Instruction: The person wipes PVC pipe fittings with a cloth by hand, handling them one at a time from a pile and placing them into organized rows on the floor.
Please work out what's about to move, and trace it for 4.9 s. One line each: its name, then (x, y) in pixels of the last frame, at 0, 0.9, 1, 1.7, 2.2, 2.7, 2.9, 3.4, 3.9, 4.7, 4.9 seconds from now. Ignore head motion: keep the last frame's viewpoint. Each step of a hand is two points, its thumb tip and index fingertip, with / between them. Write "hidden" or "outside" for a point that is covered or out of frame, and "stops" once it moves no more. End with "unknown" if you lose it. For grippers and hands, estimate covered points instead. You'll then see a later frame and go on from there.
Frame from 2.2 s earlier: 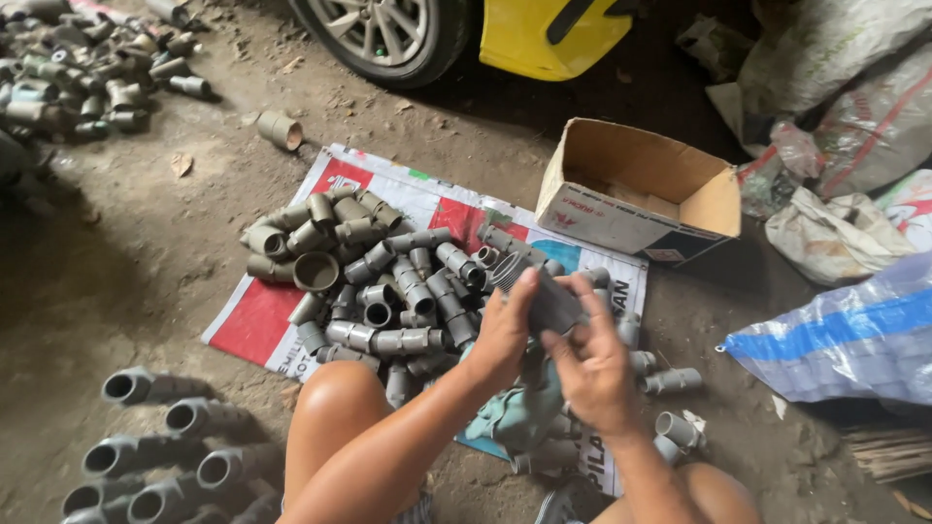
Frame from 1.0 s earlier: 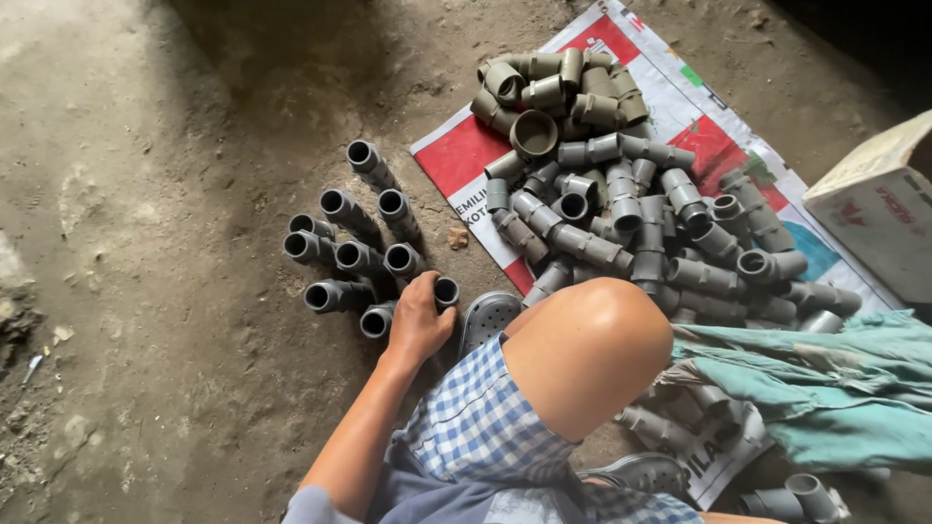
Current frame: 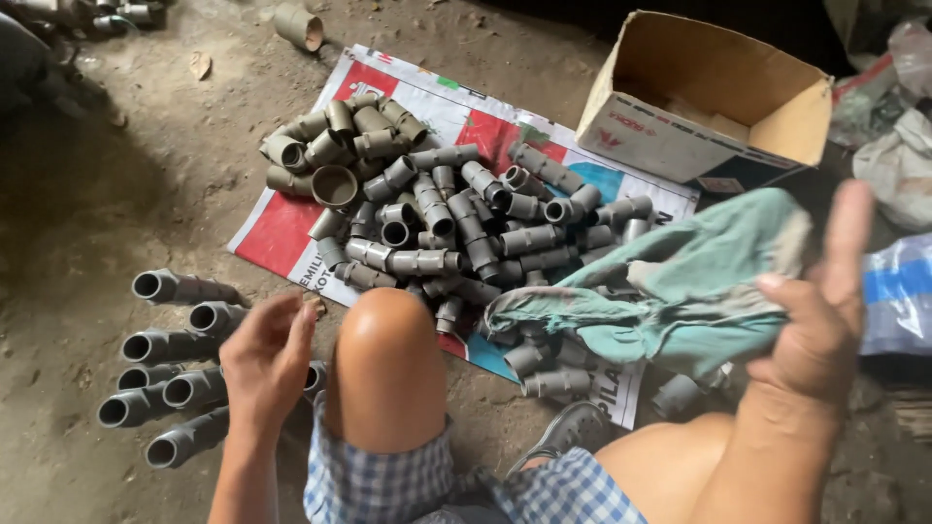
gray threaded PVC adapter: hidden hidden hidden hidden hidden (526, 346) (522, 352) (545, 316) (631, 274) (562, 267) (560, 251)
teal and gray cloth: (677, 284) (821, 267) (842, 267) (781, 341) (764, 315) (885, 370) (907, 381) (901, 342) (700, 272) (597, 251) (608, 236)
left hand: (315, 312)/(306, 299) (801, 262)/(818, 244) (840, 282)/(867, 261) (841, 311)/(768, 316) (728, 243)/(708, 255) (535, 342)/(514, 331) (519, 371)/(498, 352) (529, 311)/(519, 327) (624, 240)/(615, 254) (538, 221)/(541, 252) (532, 226)/(537, 235)
right hand: (766, 281)/(845, 181) (823, 285)/(836, 302) (787, 303)/(813, 327) (852, 314)/(832, 310) (893, 313)/(862, 281) outside outside outside (710, 253)/(688, 240) (588, 257)/(594, 244) (604, 255)/(604, 248)

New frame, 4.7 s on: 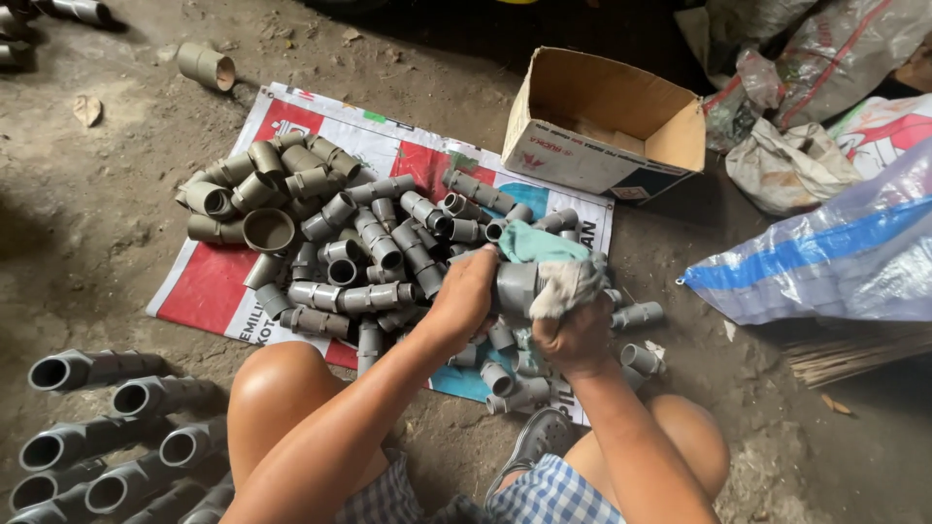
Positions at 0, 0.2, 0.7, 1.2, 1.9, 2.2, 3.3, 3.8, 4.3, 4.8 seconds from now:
gray threaded PVC adapter: (521, 288) (524, 276) (508, 287) (524, 307) (504, 310) (503, 324) (526, 313) (543, 305) (543, 304) (531, 298)
teal and gray cloth: (556, 272) (560, 255) (548, 289) (574, 274) (534, 299) (536, 305) (552, 315) (553, 322) (566, 316) (533, 319)
left hand: (495, 248)/(499, 276) (495, 256)/(499, 263) (483, 252)/(491, 272) (507, 262)/(506, 284) (509, 291)/(514, 315) (501, 305)/(501, 324) (504, 268)/(526, 278) (519, 284)/(539, 271) (535, 289)/(541, 262) (508, 271)/(526, 258)
right hand: (550, 279)/(552, 265) (560, 274)/(558, 267) (525, 291)/(535, 295) (580, 309)/(581, 290) (504, 338)/(537, 325) (512, 343)/(535, 340) (560, 273)/(534, 270) (556, 265)/(518, 268) (583, 269)/(552, 278) (559, 276)/(512, 271)

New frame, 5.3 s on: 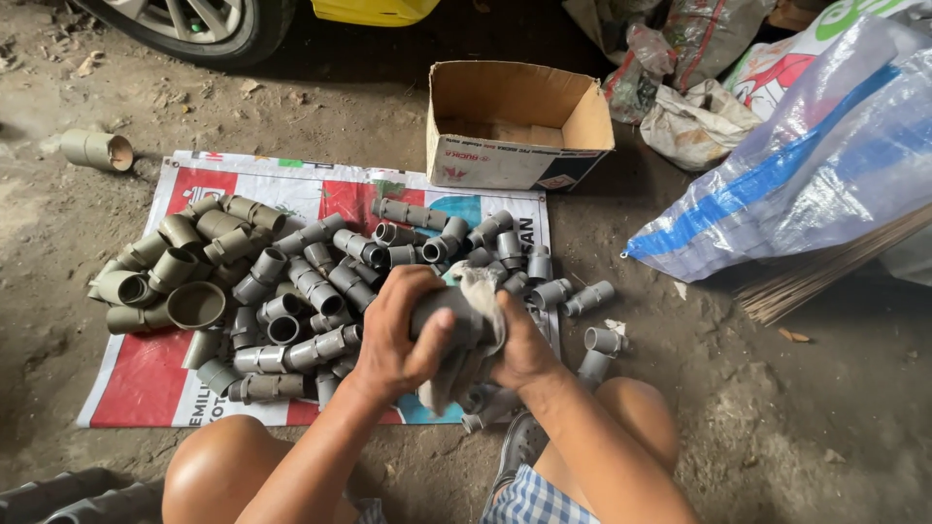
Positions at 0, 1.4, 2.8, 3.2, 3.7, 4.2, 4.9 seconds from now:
gray threaded PVC adapter: (446, 317) (443, 269) (453, 280) (452, 297) (449, 294) (446, 291) (428, 319)
teal and gray cloth: (473, 327) (481, 280) (470, 291) (471, 286) (476, 281) (476, 303) (454, 334)
left hand: (435, 313)/(440, 280) (473, 308)/(434, 256) (405, 268)/(422, 287) (445, 294)/(437, 288) (439, 289)/(434, 290) (404, 266)/(400, 286) (405, 276)/(387, 311)
right hand: (487, 297)/(456, 293) (464, 273)/(458, 261) (460, 294)/(457, 301) (465, 291)/(469, 296) (467, 295)/(467, 310) (455, 343)/(487, 337) (438, 373)/(473, 326)

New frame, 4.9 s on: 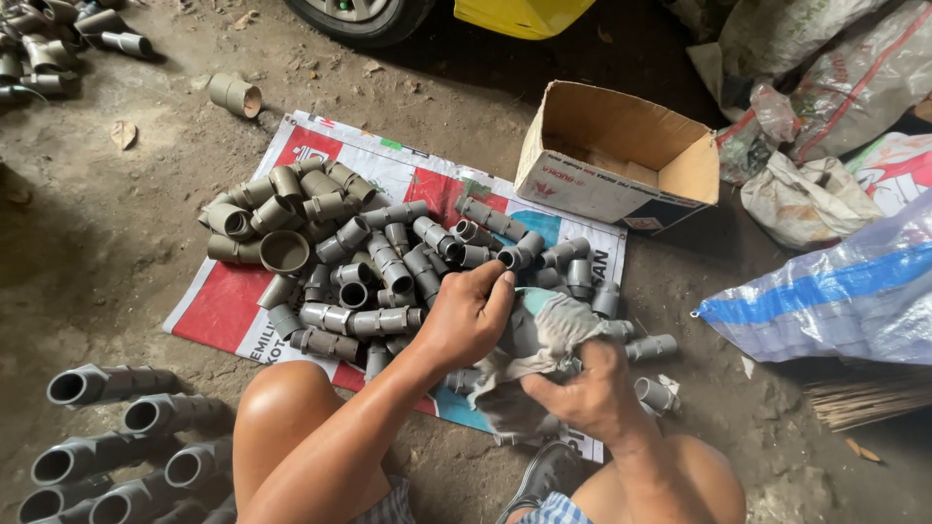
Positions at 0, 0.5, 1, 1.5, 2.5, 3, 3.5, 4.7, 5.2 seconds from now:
gray threaded PVC adapter: (521, 320) (515, 322) (517, 321) (526, 323) (518, 320) (527, 324) (526, 326) (547, 354) (524, 287)
teal and gray cloth: (542, 342) (540, 339) (529, 342) (542, 332) (550, 327) (534, 355) (555, 322) (532, 391) (581, 301)
left hand: (510, 274)/(485, 302) (500, 273)/(480, 304) (501, 281)/(505, 310) (515, 294)/(506, 318) (498, 276)/(499, 299) (532, 300)/(524, 301) (513, 292)/(505, 312) (548, 342)/(532, 344) (499, 248)/(502, 268)
right hand: (516, 375)/(563, 339) (509, 384)/(529, 375) (506, 360)/(549, 333) (515, 370)/(541, 321) (496, 353)/(542, 329) (497, 373)/(531, 347) (510, 353)/(546, 346) (502, 410)/(525, 378) (635, 291)/(641, 297)

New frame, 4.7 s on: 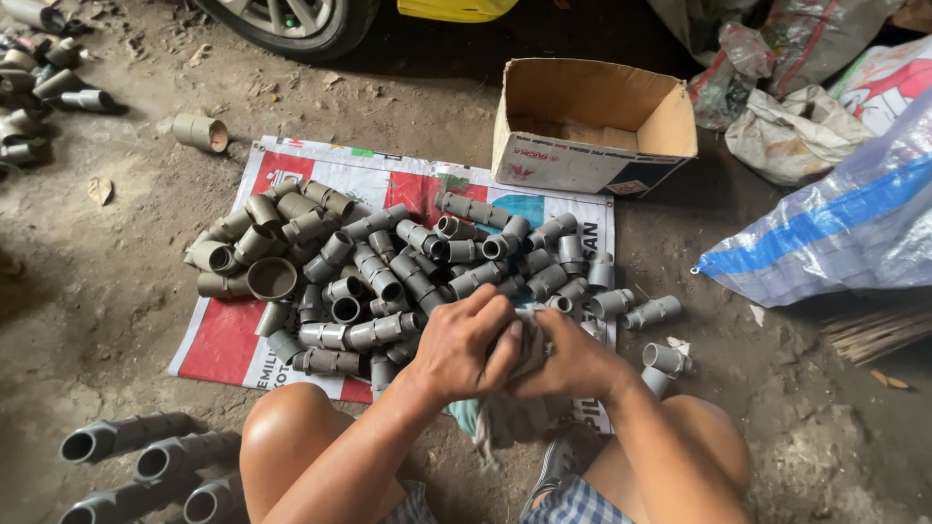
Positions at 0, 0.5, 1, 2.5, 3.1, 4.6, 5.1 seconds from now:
gray threaded PVC adapter: (521, 344) (499, 277) (490, 278) (520, 280) (528, 297) (496, 307) (510, 356)
teal and gray cloth: (517, 381) (557, 281) (569, 322) (539, 327) (555, 342) (546, 307) (555, 314)
left hand: (519, 331)/(506, 335) (466, 243)/(475, 261) (464, 246)/(476, 254) (467, 263)/(484, 284) (559, 333)/(521, 256) (496, 306)/(505, 272) (510, 369)/(518, 327)
right hand: (490, 405)/(510, 369) (608, 262)/(617, 267) (597, 272)/(618, 259) (544, 281)/(539, 309) (567, 248)/(562, 261) (525, 306)/(521, 304) (536, 328)/(539, 326)

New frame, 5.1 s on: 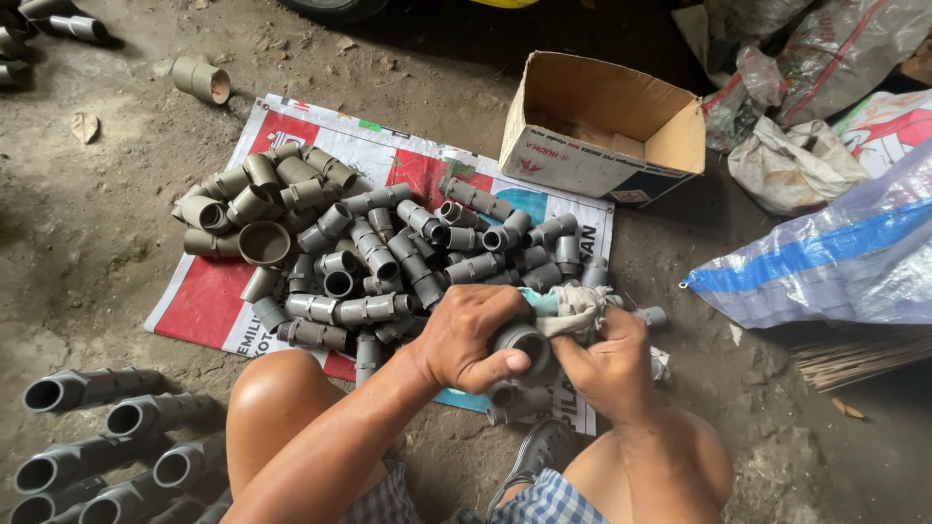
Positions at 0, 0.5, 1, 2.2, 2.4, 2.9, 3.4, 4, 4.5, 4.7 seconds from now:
gray threaded PVC adapter: (521, 349) (528, 339) (515, 286) (526, 281) (523, 287) (514, 278) (506, 271) (525, 293) (529, 322) (525, 315)
teal and gray cloth: (568, 313) (565, 292) (494, 355) (576, 298) (580, 297) (563, 295) (534, 301) (610, 277) (589, 309) (577, 314)
left hand: (524, 362)/(530, 321) (521, 339)/(541, 250) (493, 278)/(515, 219) (537, 315)/(543, 251) (536, 330)/(539, 259) (522, 314)/(509, 241) (497, 317)/(487, 238) (539, 337)/(518, 245) (540, 361)/(545, 285) (535, 334)/(528, 261)
right hand: (548, 325)/(550, 324) (539, 307)/(543, 302) (478, 363)/(481, 349) (531, 310)/(564, 296) (535, 314)/(568, 304) (531, 313)/(551, 328) (513, 313)/(522, 331) (622, 299)/(596, 270) (560, 332)/(570, 315) (556, 307)/(561, 298)

